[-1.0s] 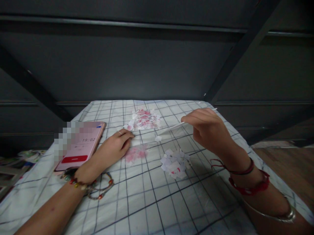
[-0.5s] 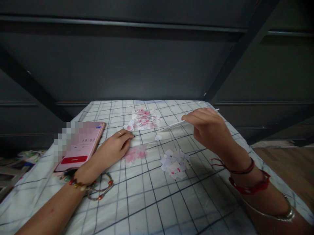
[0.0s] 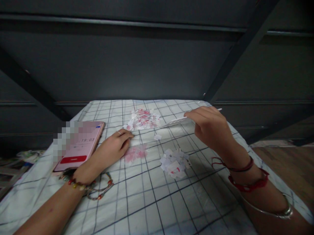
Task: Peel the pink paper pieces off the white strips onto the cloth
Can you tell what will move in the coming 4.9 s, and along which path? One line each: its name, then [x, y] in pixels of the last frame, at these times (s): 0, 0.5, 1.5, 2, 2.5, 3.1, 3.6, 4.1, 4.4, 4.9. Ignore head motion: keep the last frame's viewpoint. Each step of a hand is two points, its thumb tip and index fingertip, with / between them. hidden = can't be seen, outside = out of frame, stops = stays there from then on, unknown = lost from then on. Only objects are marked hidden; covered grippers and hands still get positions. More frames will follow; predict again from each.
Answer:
white slotted plastic tool: [178, 121] [179, 123] [190, 117] [184, 120] [179, 124] [177, 125] [175, 124] [183, 127] [181, 128] [171, 135]
right hand: [197, 120]/[183, 119] [197, 120]/[182, 121] [207, 115]/[194, 110] [201, 119]/[187, 115] [198, 122]/[183, 121] [195, 125]/[180, 124] [196, 124]/[180, 123] [202, 122]/[188, 125] [203, 123]/[187, 126] [193, 128]/[175, 129]

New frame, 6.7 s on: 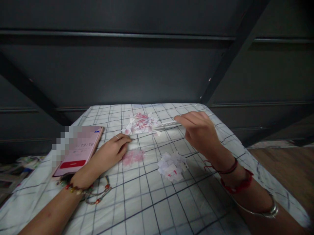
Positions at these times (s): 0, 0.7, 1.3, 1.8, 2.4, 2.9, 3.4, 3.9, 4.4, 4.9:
white slotted plastic tool: [170, 125] [177, 125] [184, 128] [175, 126] [178, 130] [167, 133] [168, 126] [167, 127] [167, 127] [169, 128]
right hand: [189, 124]/[174, 122] [195, 124]/[181, 122] [201, 120]/[188, 122] [191, 124]/[177, 122] [194, 125]/[181, 127] [185, 131]/[169, 130] [184, 125]/[171, 123] [183, 128]/[171, 127] [184, 128]/[172, 127] [186, 128]/[174, 127]

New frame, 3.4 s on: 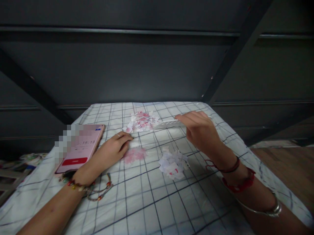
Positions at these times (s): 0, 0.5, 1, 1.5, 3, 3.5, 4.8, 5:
white slotted plastic tool: [171, 123] [169, 125] [169, 125] [171, 126] [176, 133] [172, 124] [174, 132] [177, 124]
right hand: [187, 123]/[174, 121] [186, 126]/[173, 125] [187, 126]/[174, 125] [189, 126]/[176, 125] [193, 128]/[179, 129] [191, 123]/[176, 122] [192, 124]/[181, 128] [193, 119]/[182, 121]

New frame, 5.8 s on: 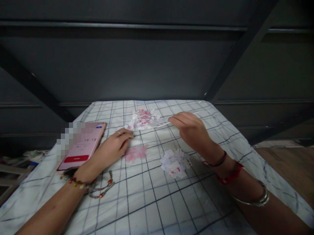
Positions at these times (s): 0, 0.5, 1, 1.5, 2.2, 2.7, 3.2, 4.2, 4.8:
white slotted plastic tool: [163, 121] [162, 122] [157, 123] [157, 123] [170, 123] [172, 120] [169, 128] [174, 129] [166, 127]
right hand: [180, 121]/[170, 122] [179, 120]/[169, 123] [169, 124]/[163, 127] [172, 123]/[164, 126] [186, 119]/[174, 121] [190, 120]/[176, 120] [190, 128]/[177, 130] [195, 126]/[182, 130] [186, 125]/[171, 126]

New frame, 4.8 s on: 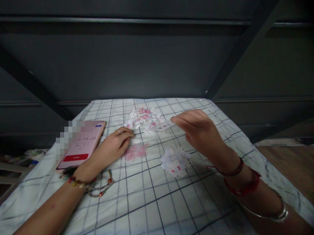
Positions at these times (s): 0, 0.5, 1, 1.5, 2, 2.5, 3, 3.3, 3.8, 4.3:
white slotted plastic tool: [166, 125] [164, 129] [166, 129] [166, 130] [170, 130] [167, 130] [174, 133] [177, 128] [181, 129] [193, 134]
right hand: [187, 123]/[171, 124] [182, 126]/[168, 130] [190, 123]/[176, 131] [188, 122]/[175, 129] [192, 123]/[177, 129] [193, 126]/[176, 128] [198, 126]/[182, 131] [200, 123]/[184, 126] [204, 122]/[186, 124] [213, 126]/[196, 131]

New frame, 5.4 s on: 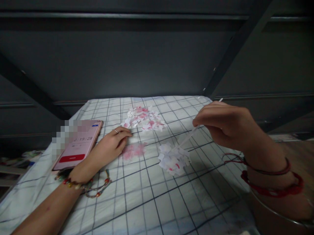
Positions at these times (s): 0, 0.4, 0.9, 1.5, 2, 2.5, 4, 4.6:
white slotted plastic tool: [191, 134] [192, 134] [193, 133] [188, 133] [187, 134] [187, 133] [190, 119] [183, 121]
left hand: [127, 138]/[133, 137] [128, 138]/[133, 137] [134, 142]/[139, 140] [136, 146]/[142, 145] [135, 146]/[142, 146] [135, 147]/[141, 146] [134, 147]/[141, 147] [132, 145]/[138, 145]
right hand: [209, 122]/[197, 132] [211, 122]/[198, 134] [215, 121]/[198, 130] [209, 122]/[191, 129] [210, 122]/[194, 129] [210, 124]/[193, 130] [209, 115]/[194, 117] [205, 117]/[188, 119]

